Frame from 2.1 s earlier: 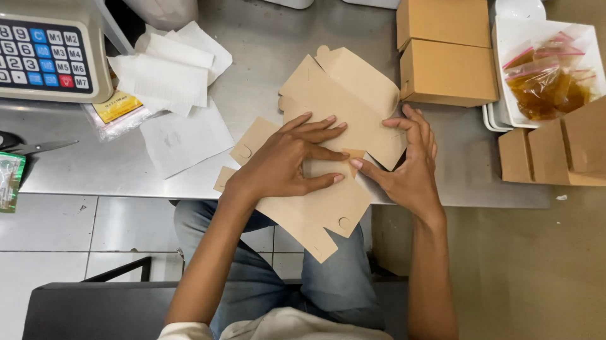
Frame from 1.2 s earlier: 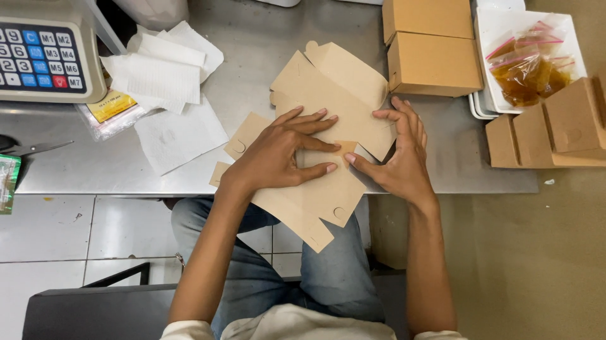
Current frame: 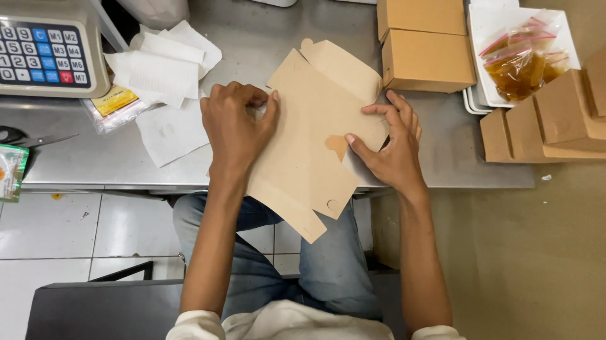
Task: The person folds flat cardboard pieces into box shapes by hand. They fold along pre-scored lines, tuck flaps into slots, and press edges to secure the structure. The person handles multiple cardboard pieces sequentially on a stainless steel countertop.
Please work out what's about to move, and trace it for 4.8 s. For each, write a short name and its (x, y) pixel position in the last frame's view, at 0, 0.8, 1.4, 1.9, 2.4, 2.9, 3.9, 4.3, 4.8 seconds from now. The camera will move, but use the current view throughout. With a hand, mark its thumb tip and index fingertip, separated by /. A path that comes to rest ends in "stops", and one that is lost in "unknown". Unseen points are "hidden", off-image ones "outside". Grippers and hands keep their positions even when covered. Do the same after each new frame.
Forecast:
flat kraft cardboard box blank: (299, 140) (312, 147) (327, 138) (322, 131) stops
left hand: (273, 96)/(267, 101) (284, 131)/(283, 122) (286, 143)/(291, 134) (291, 149)/(292, 95) (289, 142)/(287, 93) (284, 128)/(283, 93) (291, 152)/(291, 94) (290, 142)/(290, 94) (285, 132)/(285, 94)
right hand: (347, 142)/(364, 115) (345, 129)/(338, 128) (296, 137)/(285, 98) (295, 132)/(284, 93) stops

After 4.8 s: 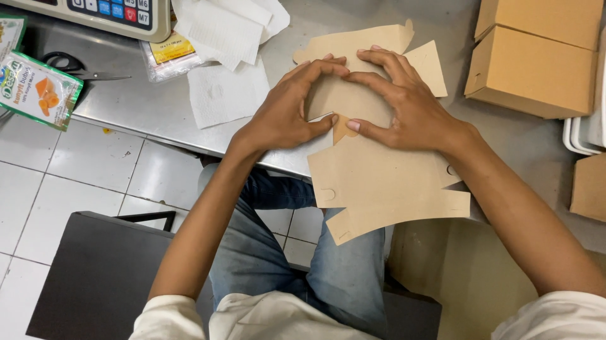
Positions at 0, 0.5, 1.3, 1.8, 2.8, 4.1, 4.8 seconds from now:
flat kraft cardboard box blank: (378, 131) (378, 131) (378, 131) (378, 131) (378, 131) (381, 131) (400, 120)
left hand: (335, 120)/(347, 76) (335, 135)/(352, 80) (339, 137)/(354, 79) (340, 122)/(349, 77) (341, 141)/(353, 75) (332, 137)/(350, 123) (326, 109)/(313, 91)
right hand: (349, 125)/(343, 76) (350, 125)/(344, 76) (349, 126)/(345, 75) (349, 124)/(343, 76) (349, 126)/(343, 74) (433, 117)/(414, 106) (468, 98)/(470, 75)

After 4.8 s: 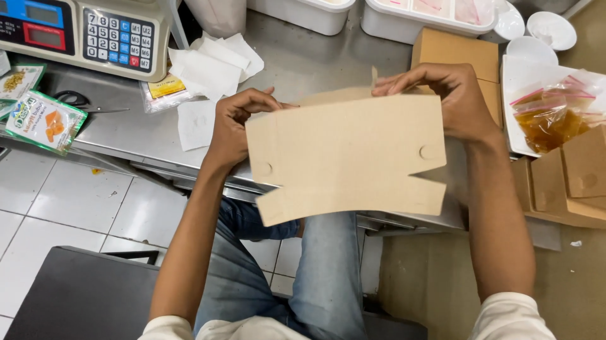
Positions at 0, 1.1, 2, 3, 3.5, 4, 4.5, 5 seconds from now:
flat kraft cardboard box blank: (346, 132) (326, 117) (320, 121) (310, 117) stops
left hand: (287, 125)/(277, 112) (248, 102)/(270, 79) (315, 122)/(312, 117) (358, 117)/(343, 102) (334, 118)/(341, 105) (334, 119)/(335, 114) stops
right hand: (392, 113)/(393, 97) (367, 101)/(362, 102) (355, 127)/(370, 127) (360, 122)/(358, 123) (346, 125)/(353, 122) (347, 115)/(359, 116) (349, 108)/(360, 111) (343, 128)/(354, 124)

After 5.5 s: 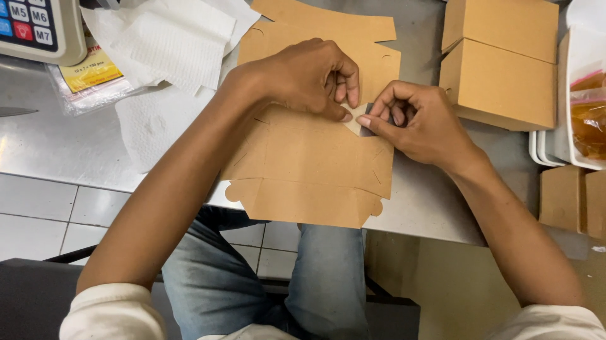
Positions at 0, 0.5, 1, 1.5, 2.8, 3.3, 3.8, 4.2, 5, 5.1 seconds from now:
right hand: (360, 119)/(377, 122) (365, 104)/(381, 108) (359, 121)/(377, 116) (359, 124)/(372, 110) (359, 123)/(368, 111) (360, 124)/(367, 110) (364, 110)/(370, 105) (364, 105)/(371, 103) (358, 132)/(364, 106) (360, 129)/(366, 107)

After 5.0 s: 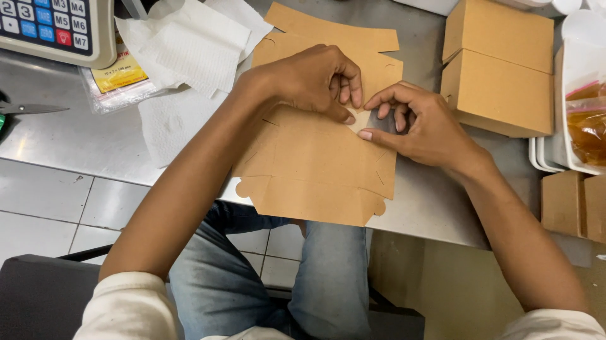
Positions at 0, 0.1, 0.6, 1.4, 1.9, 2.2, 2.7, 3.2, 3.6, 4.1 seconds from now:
flat kraft cardboard box blank: (319, 117) (319, 118) (319, 117) (319, 118) (319, 117) (319, 118) (319, 116) (333, 118) (336, 121) (337, 126)
left hand: (349, 123)/(353, 110) (349, 124)/(353, 110) (349, 123)/(353, 109) (350, 124)/(352, 109) (348, 122)/(351, 108) (347, 122)/(351, 108) (319, 69)/(314, 72) (273, 122)/(263, 111) (279, 132)/(279, 104) (299, 126)/(311, 104)
right hand: (363, 135)/(369, 111) (364, 132)/(371, 111) (365, 123)/(371, 109) (372, 107)/(374, 101) (360, 130)/(371, 93) (361, 133)/(369, 92) (369, 115)/(374, 94) (390, 106)/(367, 103) (395, 111)/(364, 88) (400, 135)/(339, 107)

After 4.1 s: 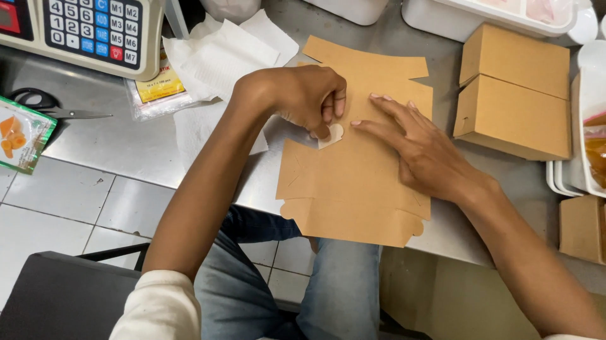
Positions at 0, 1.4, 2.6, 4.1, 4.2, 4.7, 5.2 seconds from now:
left hand: (321, 140)/(332, 120) (317, 150)/(322, 112) (318, 130)/(325, 110) (317, 131)/(325, 107) (315, 129)/(326, 106) (311, 121)/(326, 106) (310, 114)/(327, 107)
right hand: (416, 152)/(358, 124) (419, 160)/(340, 135) stops

